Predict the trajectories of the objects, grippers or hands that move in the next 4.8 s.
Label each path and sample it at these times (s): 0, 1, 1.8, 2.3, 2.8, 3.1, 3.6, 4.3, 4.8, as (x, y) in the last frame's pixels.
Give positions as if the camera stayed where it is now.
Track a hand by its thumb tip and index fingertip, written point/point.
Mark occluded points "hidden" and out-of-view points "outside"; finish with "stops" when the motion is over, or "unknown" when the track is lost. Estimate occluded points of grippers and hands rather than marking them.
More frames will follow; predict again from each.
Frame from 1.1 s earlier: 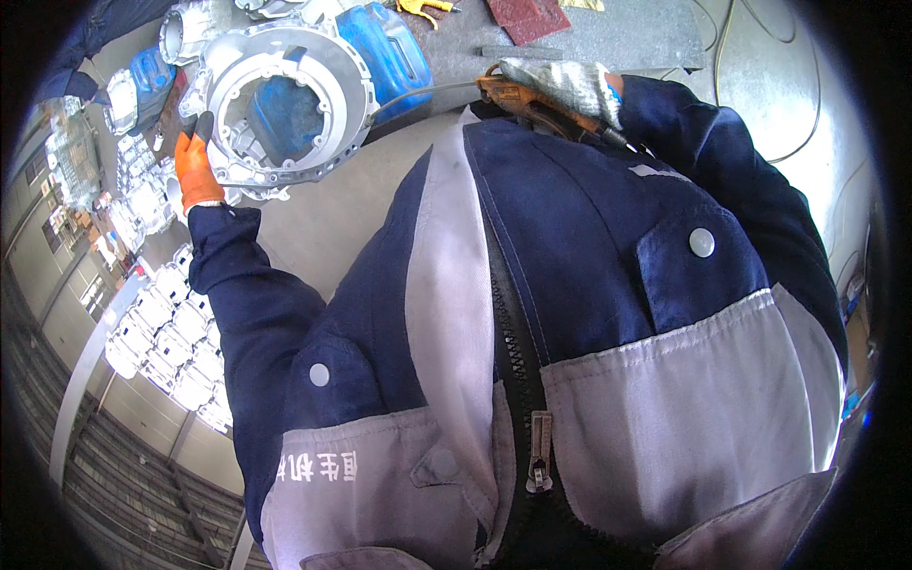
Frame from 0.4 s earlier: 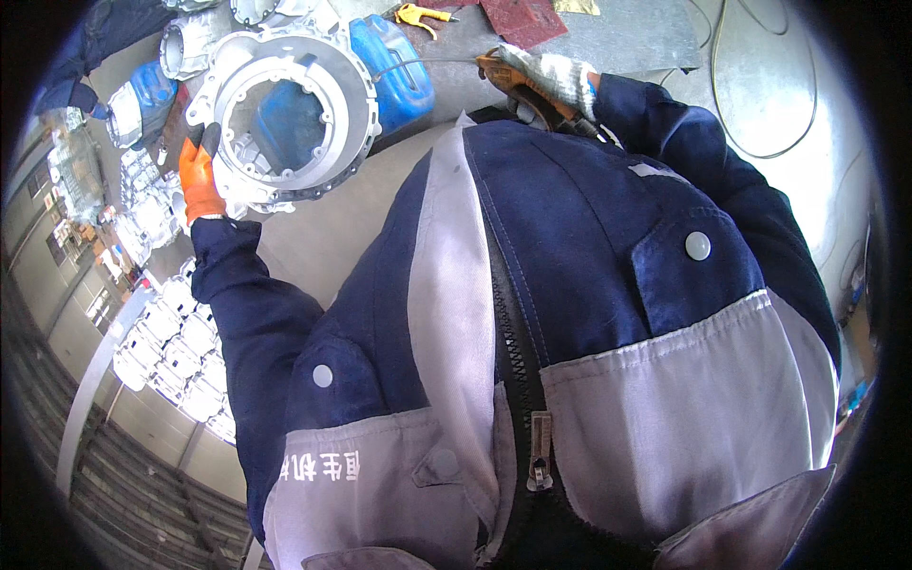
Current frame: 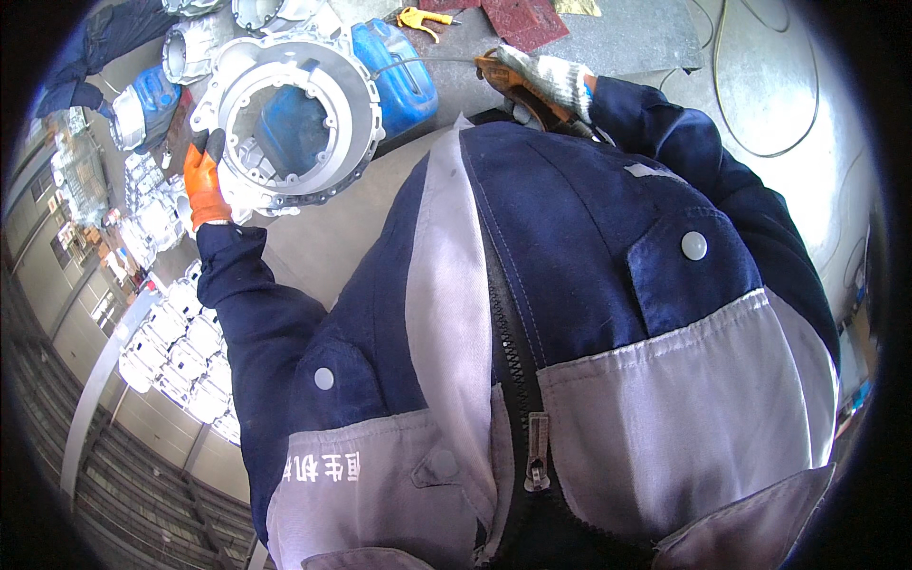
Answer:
silver cast aluminum housing: (289, 121) (290, 122) (290, 118) (290, 120) (290, 120) (289, 123) (291, 117) (293, 109) (254, 154)
orange air blow gun with long nozzle: (509, 78) (506, 76) (481, 37) (477, 20) (547, 78) (545, 79) (512, 37) (536, 22) (424, 60)
left hand: (214, 136)/(214, 129) (218, 138)/(214, 132) (224, 137)/(220, 126) (223, 140)/(220, 129) (218, 142)/(215, 137) (213, 143)/(221, 137) (214, 141)/(215, 140) (248, 150)/(249, 137) (243, 180)/(238, 162)
right hand: (503, 53)/(498, 83) (502, 54)/(489, 73) (475, 4)/(464, 43) outside/(468, 28) (543, 60)/(529, 71) (537, 57)/(521, 72) outside/(500, 43) outside/(523, 12) (414, 34)/(418, 48)

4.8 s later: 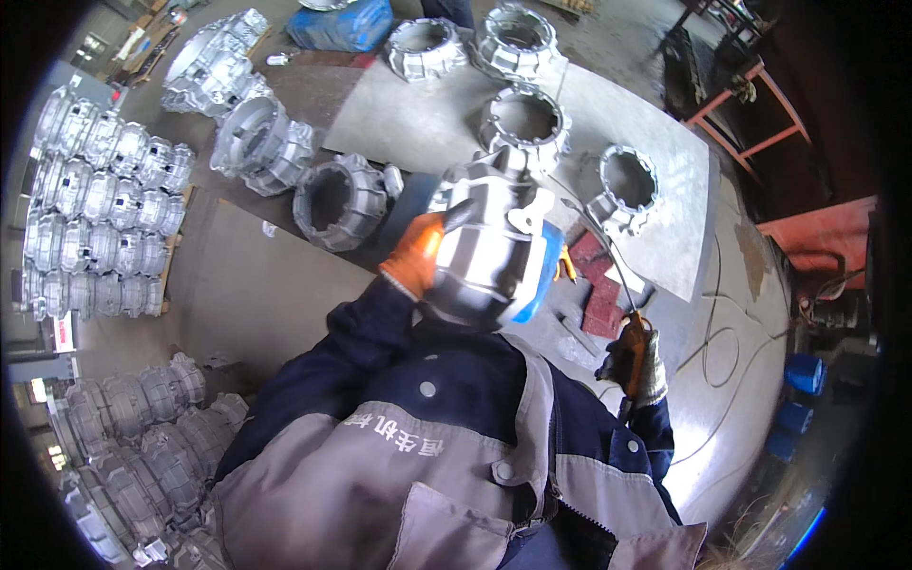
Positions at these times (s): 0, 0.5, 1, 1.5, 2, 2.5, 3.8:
silver cast aluminum housing: (487, 239) (252, 135) (244, 127) (258, 134) hidden hidden hidden
orange air blow gun with long nozzle: (634, 336) (537, 302) (467, 317) (461, 358) (522, 478) (504, 550) (724, 474)
left hand: (449, 234)/(461, 218) (228, 129)/(225, 130) (252, 125)/(242, 125) (286, 110)/(277, 110) (552, 285)/(551, 282) (574, 336)/(573, 333) (695, 362)/(690, 361)
right hand: (658, 333)/(625, 322) (551, 272)/(535, 270) (482, 281)/(474, 285) (471, 356)/(464, 344) (528, 489)/(511, 470) (507, 555)/(492, 550) (729, 473)/(715, 475)

